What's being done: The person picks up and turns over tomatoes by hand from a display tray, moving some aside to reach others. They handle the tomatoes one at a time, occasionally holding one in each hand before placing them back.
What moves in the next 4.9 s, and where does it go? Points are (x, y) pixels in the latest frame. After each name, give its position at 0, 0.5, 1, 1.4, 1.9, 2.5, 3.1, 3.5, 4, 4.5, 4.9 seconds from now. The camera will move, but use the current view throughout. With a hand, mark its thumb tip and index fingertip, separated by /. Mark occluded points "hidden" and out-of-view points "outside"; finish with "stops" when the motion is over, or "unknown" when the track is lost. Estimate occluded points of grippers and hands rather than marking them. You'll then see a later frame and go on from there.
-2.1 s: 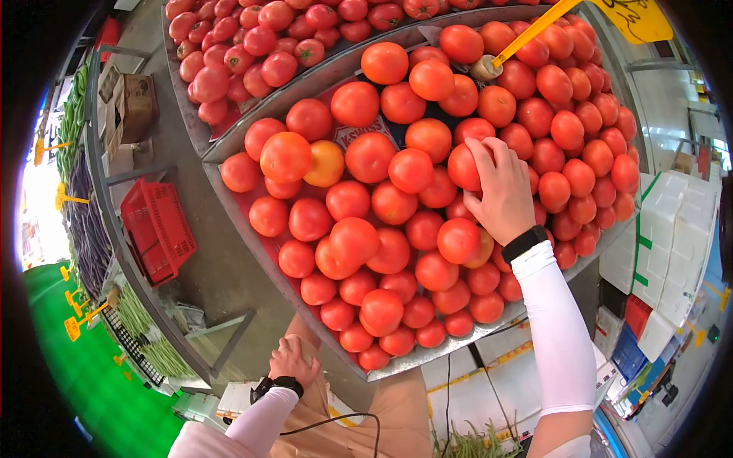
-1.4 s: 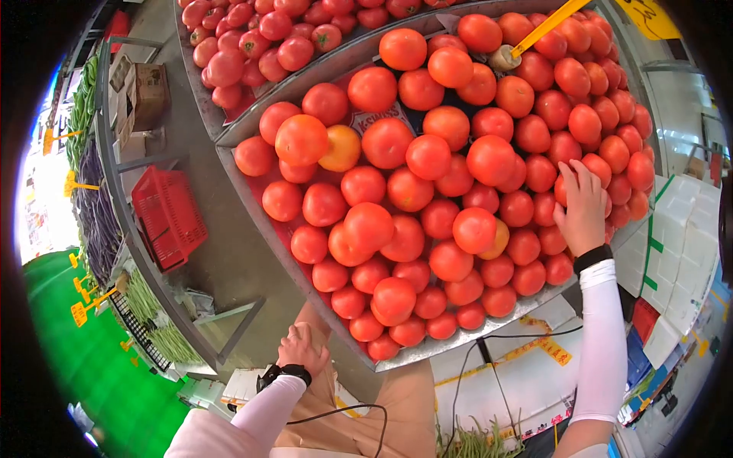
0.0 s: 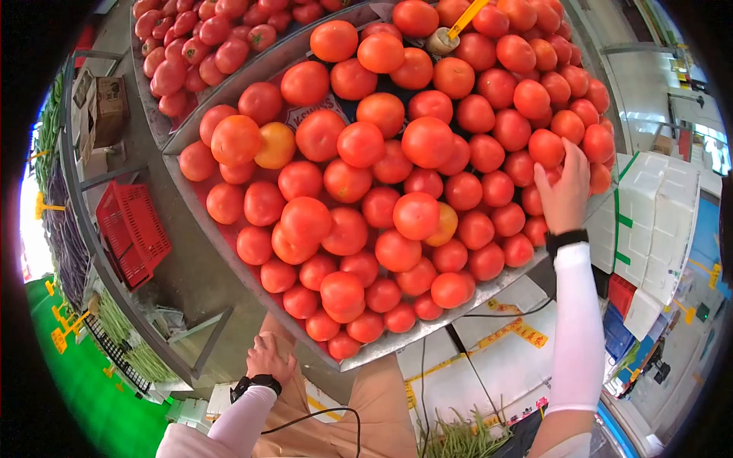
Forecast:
red tomato: (546, 149) (521, 178) (494, 183) stops
red tomato with green stem: hidden hidden hidden (553, 179) (544, 216) (521, 263) (486, 286) (517, 243) (507, 244) stops
right hand: (541, 167)/(564, 141) (508, 184)/(530, 147) (512, 184)/(541, 154) (542, 188)/(567, 163) (528, 226)/(560, 199) (505, 278)/(537, 243) (516, 284)/(488, 261) (504, 252)/(530, 224) (498, 248)/(522, 221) (548, 228)/(556, 215) (579, 189)/(607, 180)

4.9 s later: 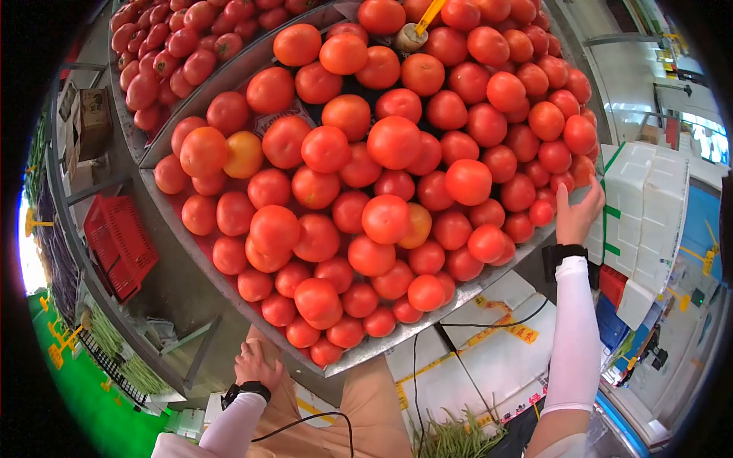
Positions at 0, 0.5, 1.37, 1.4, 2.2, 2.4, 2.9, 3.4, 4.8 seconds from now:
red tomato: (580, 134) (581, 132) (513, 195) stops
orange-red tomato: (546, 120) (546, 120) (546, 120) (546, 120) (547, 119) (559, 141) (364, 336) (351, 333) (351, 333)
left hand: (277, 364)/(252, 343) (278, 364)/(252, 343) (277, 367)/(253, 345) (277, 367)/(253, 345) (281, 361)/(259, 344) (279, 360)/(256, 344) (275, 364)/(254, 344) (267, 364)/(245, 340) (295, 362)/(266, 342)
right hand: (561, 183)/(591, 172) (564, 134)/(589, 114) (544, 199)/(564, 181) (550, 197)/(570, 180) (534, 127)/(560, 102) (546, 149)/(575, 122) (355, 351)/(367, 315) (341, 352)/(363, 315) (532, 133)/(553, 104)

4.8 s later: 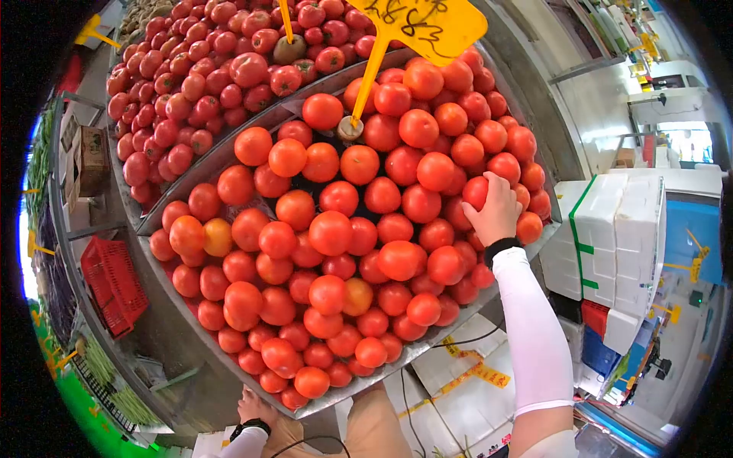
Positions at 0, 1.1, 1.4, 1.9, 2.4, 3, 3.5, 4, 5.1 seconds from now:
orange-red tomato: (528, 227) (528, 227) (528, 227) (529, 218) (384, 181) (331, 169) stops
left hand: (272, 405)/(246, 387) (271, 401)/(249, 386) (271, 400)/(249, 385) (275, 400)/(250, 381) (265, 398)/(244, 386) (261, 399)/(242, 386) (244, 400)/(233, 387) (265, 457)/(266, 450) outside/(384, 455)
right hand: (467, 204)/(487, 172) (472, 255)/(490, 219) (485, 243)/(500, 217) (517, 219)/(542, 207) (379, 198)/(394, 156) (330, 193)/(340, 138) (475, 379)/(481, 357) (433, 419)/(441, 400) (471, 159)/(469, 143)

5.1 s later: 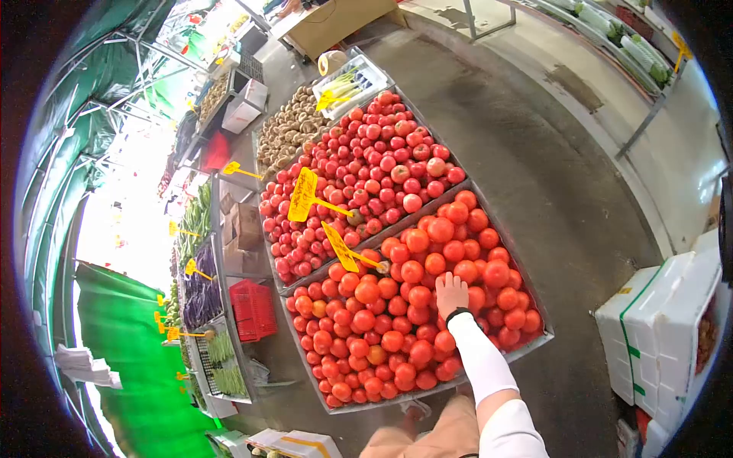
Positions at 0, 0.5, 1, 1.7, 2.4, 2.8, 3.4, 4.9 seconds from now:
red tomato: (447, 283) (473, 299) (473, 297) hidden hidden hidden hidden hidden
left hand: (362, 455)/(351, 446) outside outside outside (383, 436)/(383, 436) (431, 447)/(429, 445) (441, 350)/(431, 339) (411, 312)/(392, 303)
right hand: (441, 290)/(442, 279) (474, 310)/(484, 288) (492, 339)/(491, 326) (523, 419)/(533, 405) (544, 451)/(562, 433) (584, 363)/(587, 336) (508, 319)/(500, 295) (459, 254)/(441, 254)

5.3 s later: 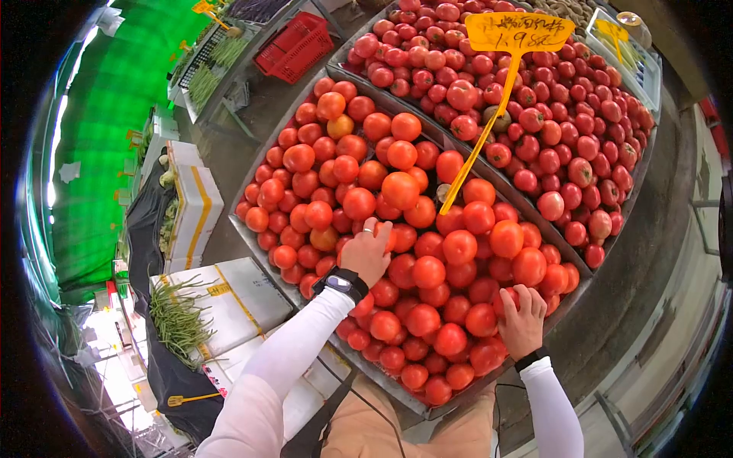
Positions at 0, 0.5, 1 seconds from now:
red tomato: (507, 302) (531, 322) (532, 312)
right hand: (504, 319)/(506, 291) (522, 331)/(543, 306) (520, 318)/(544, 294)

